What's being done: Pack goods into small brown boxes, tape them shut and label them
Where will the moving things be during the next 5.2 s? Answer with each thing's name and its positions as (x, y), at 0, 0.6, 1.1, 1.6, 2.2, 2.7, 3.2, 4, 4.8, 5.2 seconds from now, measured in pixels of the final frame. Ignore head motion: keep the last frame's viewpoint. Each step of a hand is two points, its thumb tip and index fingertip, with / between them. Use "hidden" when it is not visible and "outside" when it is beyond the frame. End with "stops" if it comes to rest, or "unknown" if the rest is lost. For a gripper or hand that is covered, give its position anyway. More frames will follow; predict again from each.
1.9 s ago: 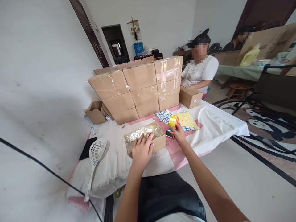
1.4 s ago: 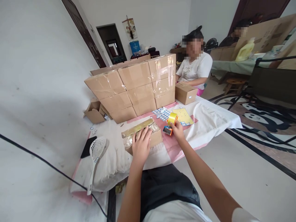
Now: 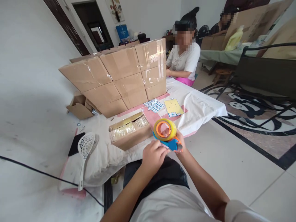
orange and blue tape dispenser with yellow roll: (166, 134) (173, 114) (162, 110) stops
strip of blue-edged white labels: hidden hidden hidden hidden hidden hidden hidden (154, 99) (151, 123) (149, 126)
left hand: (167, 149)/(166, 153) (137, 164)/(135, 159) (129, 159)/(125, 154) (138, 155)/(129, 148) (128, 141)/(126, 133) (133, 141)/(131, 132) (134, 142)/(136, 137) (137, 142)/(138, 140) (148, 121)/(149, 122) (146, 124)/(147, 127)
right hand: (167, 129)/(164, 132) (171, 112)/(171, 111) (157, 127)/(158, 124) (134, 134)/(135, 137) (126, 120)/(127, 122) (145, 101)/(146, 97) (159, 101)/(158, 100) (156, 98)/(154, 98) (155, 123)/(156, 121) (149, 125)/(151, 128)

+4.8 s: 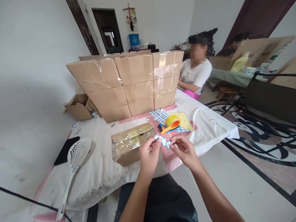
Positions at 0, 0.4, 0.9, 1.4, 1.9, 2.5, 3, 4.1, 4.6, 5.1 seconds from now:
small brown taped cardboard box: (133, 143) (133, 143) (133, 143) (133, 143) (133, 143) (133, 143) (133, 143) (131, 144) (126, 146) (128, 151)
strip of blue-edged white labels: (163, 142) (161, 147) (170, 125) (163, 109) (162, 110) hidden hidden hidden hidden hidden
small blue-edged white label: (157, 138) (156, 143) (133, 143) (133, 144) (135, 146) (140, 146) (149, 149) (148, 149) (144, 152) hidden
left hand: (160, 139)/(159, 140) (158, 143)/(159, 147) (133, 142)/(136, 149) (134, 143)/(136, 149) (136, 144)/(137, 147) (140, 144)/(142, 152) (150, 151)/(150, 158) (131, 141)/(130, 131) (104, 147)/(93, 140) (108, 150)/(105, 147)
right hand: (170, 144)/(170, 140) (163, 147)/(165, 150) (169, 126)/(171, 119) (162, 112)/(162, 111) (163, 114)/(164, 113) (160, 111)/(159, 113) (156, 144)/(157, 147) (148, 148)/(150, 148) (145, 153)/(144, 138) (149, 162)/(148, 146)

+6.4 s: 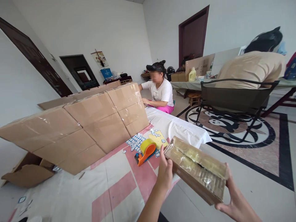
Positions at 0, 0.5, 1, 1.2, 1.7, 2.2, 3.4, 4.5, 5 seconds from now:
small brown taped cardboard box: (196, 169) (190, 130) (156, 113) stops
small brown cardboard box with flaps: (28, 172) (28, 172) (28, 172) (28, 172) (26, 162) (32, 160) hidden outside outside
green and white packet: hidden hidden hidden hidden (49, 167) (58, 159) (124, 184) (118, 216) outside

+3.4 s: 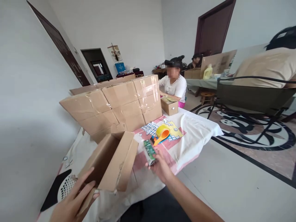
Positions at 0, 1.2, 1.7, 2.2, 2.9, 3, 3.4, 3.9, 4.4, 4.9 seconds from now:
small brown cardboard box with flaps: hidden (142, 179) (142, 183) (141, 178) (140, 175) (140, 175) (141, 178) (142, 171) (136, 164) (133, 167)
orange and blue tape dispenser with yellow roll: (161, 134) (161, 134) (161, 134) (161, 134) (161, 134) (161, 134) (161, 134) (163, 135) (165, 138) (175, 176)
green and white packet: (149, 152) (143, 176) (135, 178) (143, 173) hidden hidden hidden hidden hidden hidden
right hand: (148, 159)/(149, 154) (145, 169)/(142, 166) (138, 178)/(136, 172) (169, 156)/(154, 153) (158, 166)/(158, 145) (156, 159)/(155, 140) (153, 150)/(152, 140) (160, 135)/(163, 134) (167, 136)/(165, 134) (184, 165)/(172, 157)

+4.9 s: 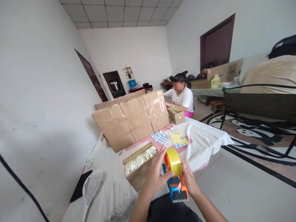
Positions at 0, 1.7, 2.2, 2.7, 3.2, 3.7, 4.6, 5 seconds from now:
orange and blue tape dispenser with yellow roll: (175, 173) (177, 174) (173, 156) (170, 144) (171, 147) stops
left hand: (174, 173)/(166, 150) (177, 202)/(176, 211) (115, 216)/(115, 221) (121, 190)/(122, 196) (132, 187)/(137, 189) (138, 172)/(127, 158) (141, 173)/(138, 164) (142, 169)/(144, 159)
right hand: (182, 163)/(173, 157) (182, 162)/(178, 167) unknown

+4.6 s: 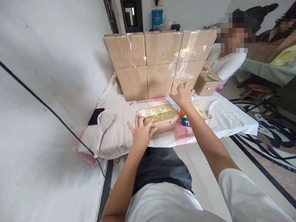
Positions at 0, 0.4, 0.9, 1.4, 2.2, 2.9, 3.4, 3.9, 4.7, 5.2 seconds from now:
small brown cardboard box with flaps: (158, 119) (158, 117) (160, 116) (160, 115) (164, 117) (160, 118) (159, 120) stops
left hand: (154, 128)/(153, 119) (157, 125)/(161, 118) (157, 126)/(163, 117) (157, 125)/(162, 116) (180, 107)/(182, 107) (154, 106)/(153, 106) (154, 108)/(153, 110) stops
right hand: (169, 96)/(177, 91) (210, 111)/(207, 111) (194, 104)/(195, 102) (195, 94)/(194, 95) (197, 91)/(198, 94) (206, 105)/(204, 103) (202, 105)/(201, 105) (203, 107)/(199, 105) (194, 106)/(194, 107) (190, 106)/(192, 102)

